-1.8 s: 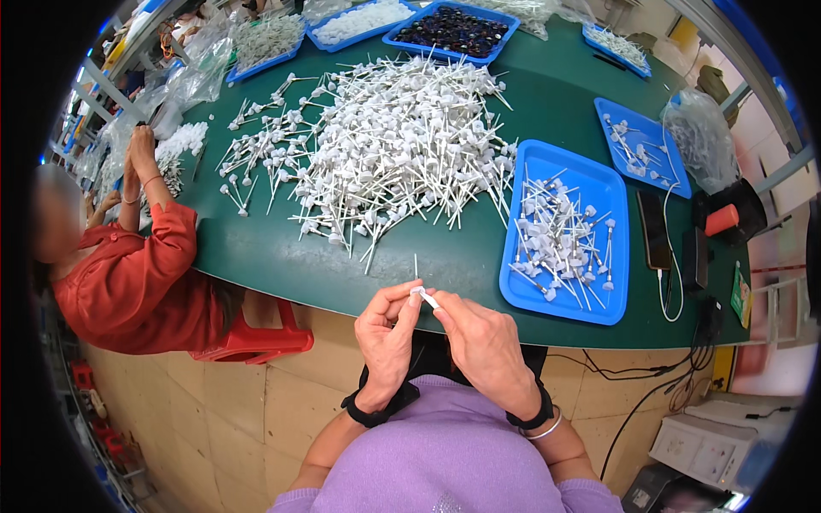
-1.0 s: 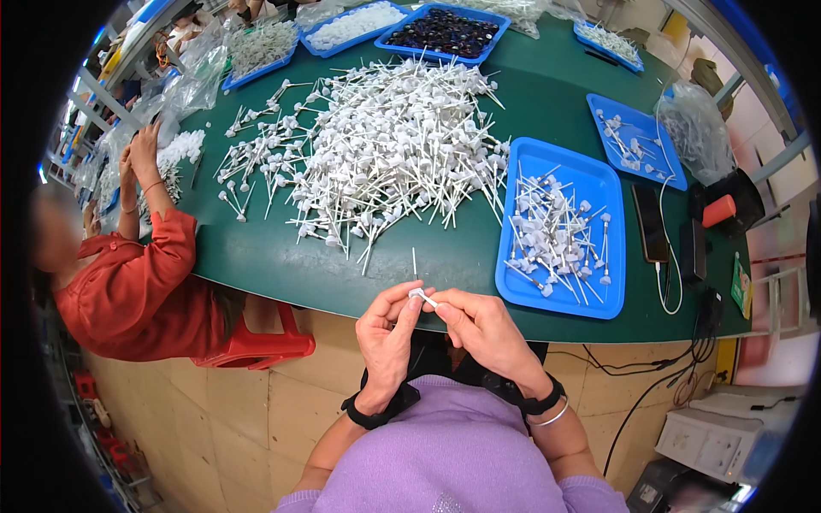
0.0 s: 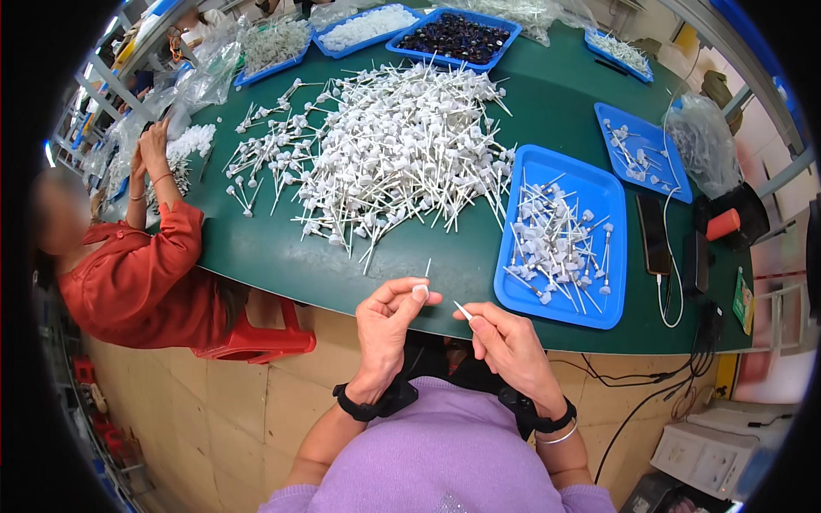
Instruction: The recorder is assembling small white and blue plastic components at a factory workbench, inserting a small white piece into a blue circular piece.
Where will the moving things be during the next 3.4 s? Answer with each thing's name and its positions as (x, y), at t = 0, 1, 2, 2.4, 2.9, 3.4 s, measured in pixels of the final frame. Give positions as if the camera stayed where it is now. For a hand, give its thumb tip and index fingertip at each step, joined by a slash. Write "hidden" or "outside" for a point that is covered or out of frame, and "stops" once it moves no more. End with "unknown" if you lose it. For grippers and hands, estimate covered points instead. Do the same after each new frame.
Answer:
white-tipped tweezers: (466, 314) (523, 321) (442, 302) (435, 303) stops
left hand: (421, 291)/(424, 279) (415, 215)/(408, 215) (427, 299)/(431, 278) (420, 307)/(424, 285) stops
right hand: (471, 318)/(458, 317) (527, 328)/(509, 317) (447, 314)/(446, 297) (442, 313)/(438, 295) (444, 317)/(435, 290) (453, 319)/(439, 291)

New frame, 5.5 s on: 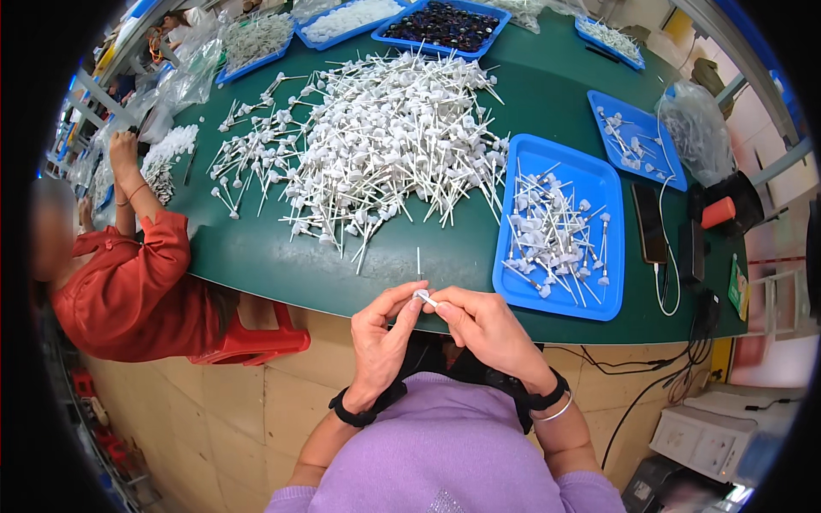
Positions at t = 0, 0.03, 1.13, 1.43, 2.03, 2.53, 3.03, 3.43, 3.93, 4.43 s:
right hand: (437, 307)/(429, 306) (437, 307)/(427, 308) (437, 311)/(438, 299) (437, 310)/(438, 302) (441, 313)/(441, 302) (442, 317)/(441, 299) (440, 315)/(439, 299) (436, 313)/(434, 309) (442, 309)/(443, 293) (440, 311)/(439, 292)

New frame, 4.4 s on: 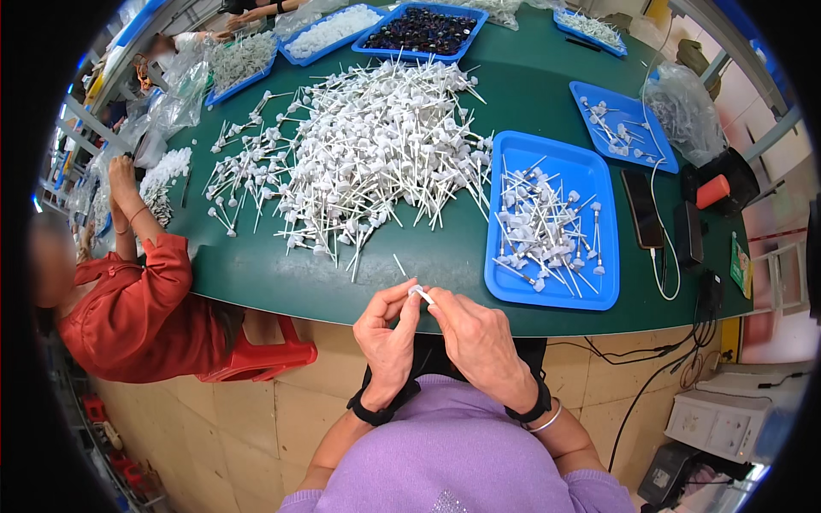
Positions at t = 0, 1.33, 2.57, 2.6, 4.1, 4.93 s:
white-tipped tweezers: (428, 299) (433, 301) (427, 295) (427, 295) (468, 303) (462, 298)
left hand: (414, 296)/(412, 281) (415, 295)/(414, 279) (412, 293)/(414, 275) (412, 292)/(414, 276) (375, 230)/(367, 227) (395, 263)/(392, 251)
right hand: (435, 312)/(432, 294) (441, 299)/(422, 310) (432, 305)/(433, 293) (432, 304)/(433, 293) (469, 315)/(469, 299) (469, 308)/(464, 293)

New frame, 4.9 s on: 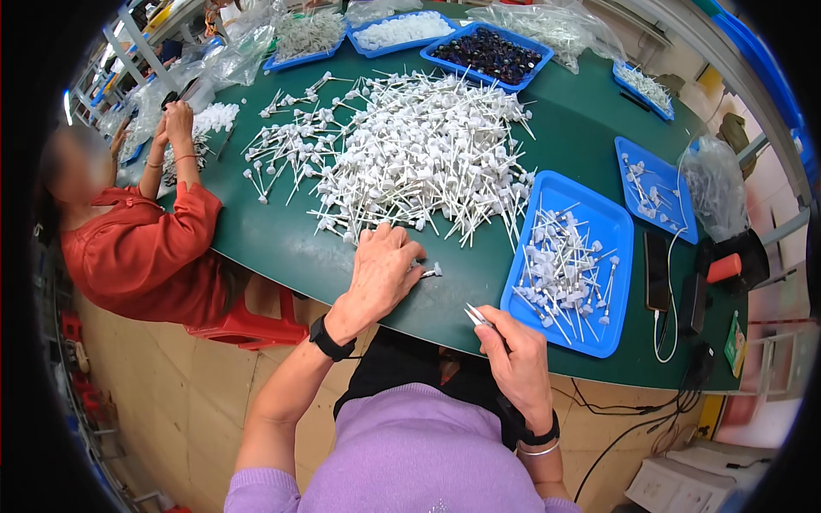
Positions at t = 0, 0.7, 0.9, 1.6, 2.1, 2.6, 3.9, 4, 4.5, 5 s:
white-tipped tweezers: (477, 317) (445, 317) (436, 317) (433, 315) (435, 315) (433, 315) (433, 316) (433, 316) stops
left hand: (419, 269)/(419, 257) (414, 303)/(414, 289) (420, 318)/(419, 299) (421, 320)/(423, 298) (422, 321)/(424, 300) (421, 321)/(423, 300) (419, 314)/(421, 294) stops
right hand: (481, 327)/(480, 312) (450, 327)/(450, 308) (440, 327)/(440, 308) (445, 331)/(436, 305) (445, 331)/(440, 305) (441, 330)/(438, 307) (435, 321)/(434, 315) (437, 324)/(441, 316) (441, 324)/(440, 311) (442, 323)/(446, 310)

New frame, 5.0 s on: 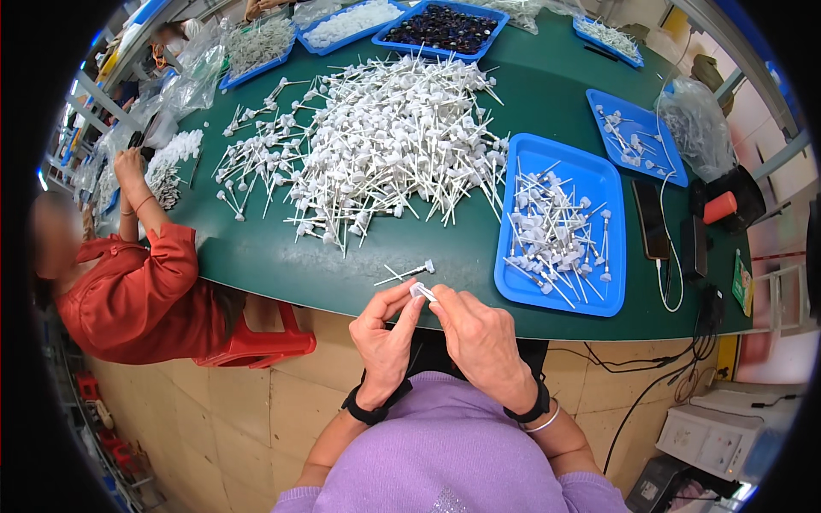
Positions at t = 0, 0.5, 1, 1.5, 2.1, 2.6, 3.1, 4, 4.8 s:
white-tipped tweezers: (430, 296) (431, 298) (431, 299) (442, 298) (435, 295) (532, 289) (470, 292) (446, 298) (444, 299)
white plastic head with stem: (416, 271) (416, 271) (416, 271) (416, 271) (416, 271) (416, 271) (429, 269) (434, 292) (430, 291)
left hand: (418, 300)/(411, 280) (414, 299)/(411, 281) (414, 297)/(414, 281) (412, 291)/(413, 280) (415, 292)/(418, 275) (465, 251)/(470, 216) (419, 277)/(416, 269) (430, 304)/(431, 283) (423, 304)/(423, 280)
right hand: (437, 308)/(439, 294) (436, 308)/(435, 293) (438, 299)/(421, 308) (450, 302)/(435, 301) (440, 305)/(447, 298) (534, 298)/(533, 288) (473, 307)/(476, 292) (453, 310)/(450, 291) (449, 306)/(448, 295)

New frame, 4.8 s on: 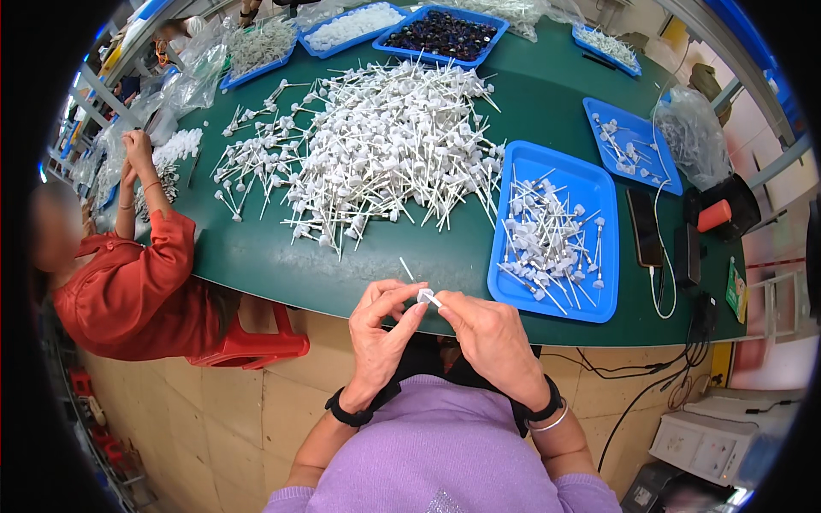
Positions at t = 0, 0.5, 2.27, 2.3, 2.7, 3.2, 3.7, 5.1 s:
right hand: (442, 311)/(441, 299) (440, 306)/(428, 312) (440, 304)/(440, 293) (440, 304)/(440, 293) (439, 304)/(439, 291) (439, 298)/(430, 298) (442, 297)/(428, 303) (432, 308)/(431, 296)

